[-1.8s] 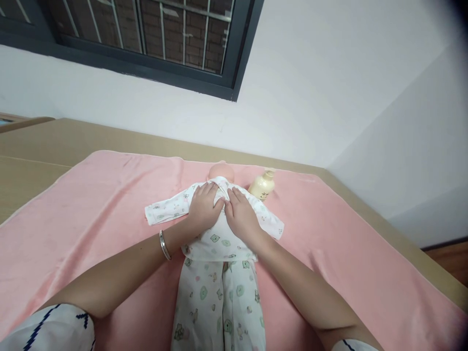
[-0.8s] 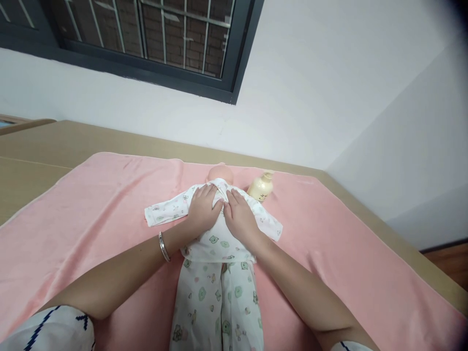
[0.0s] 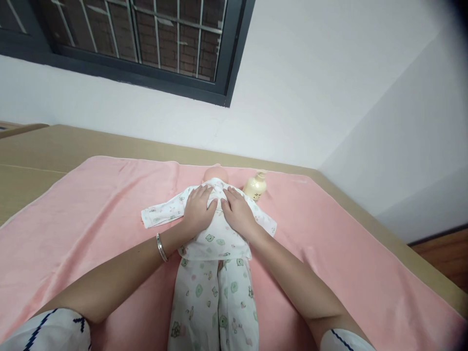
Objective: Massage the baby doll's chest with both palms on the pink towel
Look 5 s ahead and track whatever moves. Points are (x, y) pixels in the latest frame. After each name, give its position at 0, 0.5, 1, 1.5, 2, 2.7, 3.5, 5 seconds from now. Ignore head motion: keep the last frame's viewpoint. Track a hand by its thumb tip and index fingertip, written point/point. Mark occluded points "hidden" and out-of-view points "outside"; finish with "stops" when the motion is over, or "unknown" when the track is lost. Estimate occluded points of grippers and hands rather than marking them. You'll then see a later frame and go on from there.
left hand: (215, 199)/(214, 187) (215, 188)/(219, 182) (215, 184)/(218, 182) (223, 167)/(228, 167) (240, 161)/(251, 168) (220, 177)/(232, 181) (208, 166)/(231, 168) (232, 232)/(231, 192)
right hand: (223, 198)/(222, 189) (228, 196)/(224, 181) (211, 209)/(209, 192) (222, 202)/(215, 193) (258, 183)/(257, 168) (255, 176)/(255, 171) (198, 208)/(208, 169) unknown

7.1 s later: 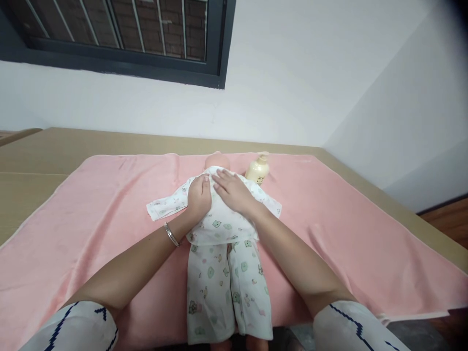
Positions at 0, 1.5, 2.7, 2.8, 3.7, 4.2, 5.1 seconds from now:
left hand: (207, 177)/(212, 176) (216, 184)/(213, 178) stops
right hand: (215, 185)/(210, 176) (222, 186)/(227, 186) (223, 182)/(225, 180) stops

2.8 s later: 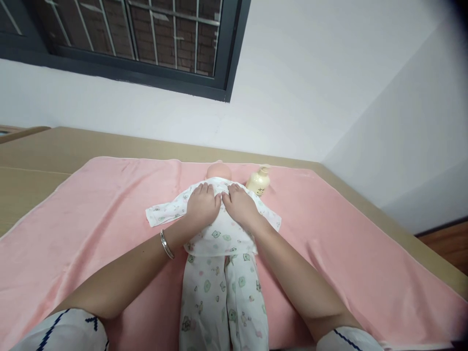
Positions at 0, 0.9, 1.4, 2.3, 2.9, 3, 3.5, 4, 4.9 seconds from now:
right hand: (223, 192)/(225, 190) (223, 192)/(225, 190) (223, 191)/(225, 190) (223, 191)/(224, 191) (223, 197)/(223, 195) (224, 195)/(223, 193) (223, 195)/(222, 192) (222, 196)/(223, 189) (220, 192)/(220, 178)

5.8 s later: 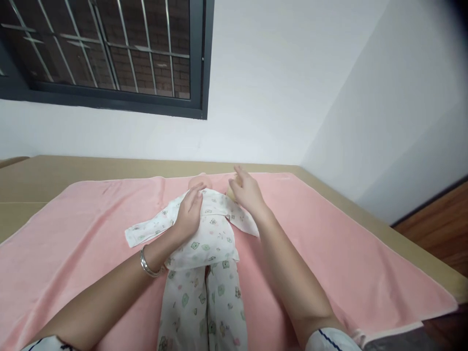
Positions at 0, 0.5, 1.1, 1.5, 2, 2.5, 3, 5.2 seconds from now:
left hand: (200, 189)/(206, 184) (218, 167)/(228, 170) (201, 172)/(220, 173) (200, 180)/(226, 175) (179, 173)/(225, 171) (175, 170)/(225, 171) (145, 160)/(192, 149) unknown
right hand: (232, 178)/(232, 165) (239, 186)/(238, 171) (218, 190)/(215, 178) (202, 198)/(205, 165) (198, 208)/(210, 166) (186, 214)/(207, 166) (140, 308)/(162, 213) outside/(156, 244)

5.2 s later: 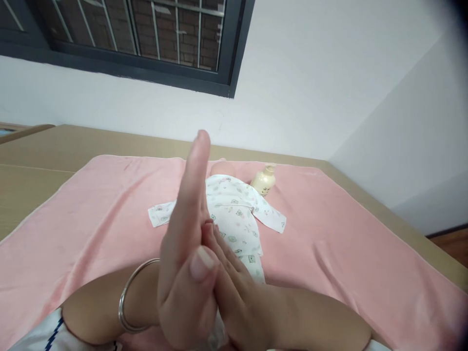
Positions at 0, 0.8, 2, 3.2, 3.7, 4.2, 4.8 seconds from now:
right hand: outside/(213, 256) outside/(204, 240) outside/(201, 244) (227, 276)/(207, 191) (236, 257)/(206, 193) (236, 254)/(202, 200) (243, 228)/(222, 181)

